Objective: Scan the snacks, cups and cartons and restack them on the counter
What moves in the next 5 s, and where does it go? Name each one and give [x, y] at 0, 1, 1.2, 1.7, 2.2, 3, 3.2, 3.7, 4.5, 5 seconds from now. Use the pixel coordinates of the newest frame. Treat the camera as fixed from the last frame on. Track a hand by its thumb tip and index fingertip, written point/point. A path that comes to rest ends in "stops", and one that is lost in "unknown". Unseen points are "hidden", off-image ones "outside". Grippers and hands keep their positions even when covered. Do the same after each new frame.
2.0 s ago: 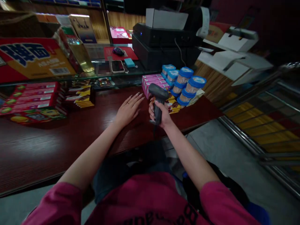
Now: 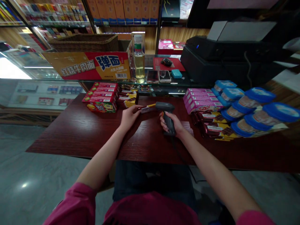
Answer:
dark gray barcode scanner: [167, 114] [167, 115] [167, 114] [167, 114] [168, 112] [247, 149] [238, 142] [174, 115] [162, 116] [170, 113]
brown and yellow chocolate bar: [148, 108] [131, 98] [130, 97] [129, 97] [129, 97] [129, 97] [129, 97] [129, 97] [129, 97] hidden
brown and yellow chocolate bar: [218, 130] [218, 130] [218, 130] [218, 130] [218, 130] [218, 130] [208, 127] [151, 106] [149, 104] [131, 98]
left hand: [141, 111]/[143, 107] [135, 110]/[134, 97] [137, 111]/[137, 98] [140, 102]/[134, 93] [142, 100]/[136, 90] [202, 130]/[212, 129] [189, 127]/[197, 125] [144, 107]/[145, 108] [143, 107]/[144, 106] [123, 104]/[127, 100]
right hand: [165, 112]/[162, 115] [166, 113]/[162, 116] [166, 113]/[162, 116] [166, 112]/[162, 116] [166, 110]/[162, 113] [246, 146]/[234, 143] [238, 139]/[227, 137] [171, 114]/[167, 115] [157, 115]/[158, 118] [167, 111]/[164, 113]

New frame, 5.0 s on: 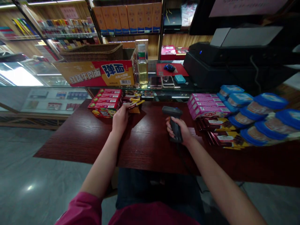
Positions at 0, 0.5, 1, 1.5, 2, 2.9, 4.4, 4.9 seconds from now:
dark gray barcode scanner: [174, 119] [172, 120] [171, 120] [175, 120] [235, 146] [187, 127] [178, 118] [176, 119]
brown and yellow chocolate bar: [229, 139] [229, 139] [229, 139] [229, 139] [200, 129] [160, 115] [141, 104] [134, 105]
left hand: [127, 110]/[131, 106] [131, 114]/[131, 102] [139, 114]/[134, 104] [141, 115]/[138, 103] [203, 134]/[215, 125] [151, 114]/[151, 111] [129, 108]/[133, 105] [127, 112]/[130, 107]
right hand: [171, 118]/[168, 120] [170, 119]/[167, 121] [169, 119]/[166, 122] [173, 117]/[169, 119] [234, 148]/[224, 145] [185, 124]/[181, 126] [177, 116]/[172, 119] [175, 117]/[171, 120]

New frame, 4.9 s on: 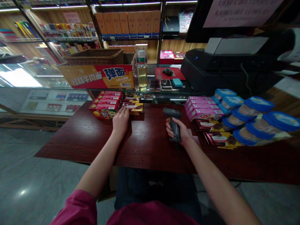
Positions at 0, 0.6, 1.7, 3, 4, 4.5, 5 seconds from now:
dark gray barcode scanner: [173, 120] [172, 121] [171, 121] [185, 119] [188, 127] [167, 121] [171, 120]
brown and yellow chocolate bar: [223, 139] [223, 139] [223, 139] [223, 139] [160, 116] [152, 113] [153, 113]
left hand: [127, 113]/[129, 108] [131, 116]/[126, 106] [137, 116]/[137, 104] [161, 120]/[164, 109] [151, 115]/[152, 113] [147, 112]/[147, 111] [145, 116]/[146, 113]
right hand: [172, 118]/[168, 121] [171, 119]/[167, 121] [170, 119]/[167, 122] [184, 118]/[179, 119] [186, 125]/[182, 127] [165, 118]/[163, 123] [170, 117]/[166, 120]

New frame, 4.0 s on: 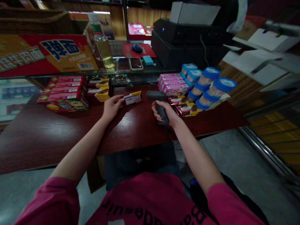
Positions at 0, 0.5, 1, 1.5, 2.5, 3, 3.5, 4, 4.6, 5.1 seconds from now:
dark gray barcode scanner: [158, 103] [139, 102] [143, 100] [147, 99] [147, 98] [147, 98] [199, 111] [197, 112] [141, 96] [140, 98]
brown and yellow chocolate bar: [132, 97] [124, 96] [124, 96] [101, 92] [98, 90] stops
brown and yellow chocolate bar: [188, 109] [188, 109] [188, 109] [188, 109] [188, 109] [188, 109] [180, 107] [171, 105] [122, 91] [122, 92]
left hand: [124, 99]/[125, 96] [118, 97]/[119, 96] [118, 101]/[118, 97] [90, 100]/[94, 96] [106, 101]/[104, 92] [109, 102]/[106, 89] [177, 118]/[184, 106] [159, 106]/[161, 103] [118, 92]/[120, 91] [118, 94]/[120, 91]
right hand: [156, 101]/[154, 105] [137, 99]/[136, 104] [141, 96]/[139, 101] [145, 96]/[143, 99] [145, 95]/[143, 98] [146, 93]/[143, 98] [199, 108]/[194, 112] [197, 108]/[191, 111] [140, 94]/[138, 97] [137, 98]/[136, 101]

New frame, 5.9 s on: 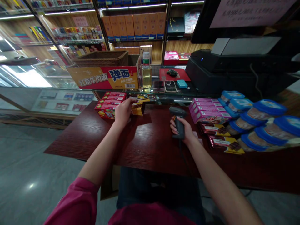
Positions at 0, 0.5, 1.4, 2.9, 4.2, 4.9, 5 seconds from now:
dark gray barcode scanner: [179, 119] [178, 119] [176, 118] [212, 137] [178, 126] stops
brown and yellow chocolate bar: [141, 101] [137, 102] [136, 100] [135, 105] [135, 105] hidden hidden
brown and yellow chocolate bar: [225, 142] [225, 142] [225, 142] [170, 123] [150, 119] [135, 104] [135, 104]
left hand: [132, 103]/[135, 101] [131, 104]/[137, 103] [143, 105]/[142, 99] [164, 123]/[163, 120] [142, 118]/[147, 116] [129, 109]/[134, 105] [132, 111]/[135, 103]
right hand: [176, 118]/[174, 119] [175, 118]/[173, 119] [175, 117]/[172, 118] [209, 136]/[203, 135] [176, 124]/[173, 126] stops

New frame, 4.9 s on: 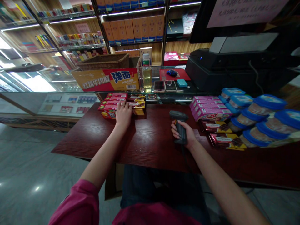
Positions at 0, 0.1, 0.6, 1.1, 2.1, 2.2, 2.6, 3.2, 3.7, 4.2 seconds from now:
dark gray barcode scanner: [180, 123] [179, 123] [178, 123] [191, 125] [235, 143] [219, 136] [171, 120] [172, 121] [179, 117] [177, 119]
brown and yellow chocolate bar: [228, 141] [228, 141] [228, 141] [228, 141] [195, 131] [177, 121] [156, 112] [155, 112] [151, 113] [138, 98]
left hand: [131, 109]/[135, 105] [133, 110]/[136, 103] [138, 115]/[140, 105] [163, 127]/[172, 115] [180, 130]/[185, 126] [166, 122]/[167, 117] [152, 113]/[152, 111] [151, 114]/[149, 108] [141, 115]/[146, 112] [130, 101]/[134, 96]
right hand: [177, 122]/[175, 123] [176, 122]/[175, 123] [176, 121]/[174, 123] [188, 123]/[185, 124] [232, 142]/[227, 142] [213, 136]/[209, 136] [170, 118]/[168, 121] [170, 121]/[168, 122] [176, 117]/[175, 117] [174, 117]/[173, 118]

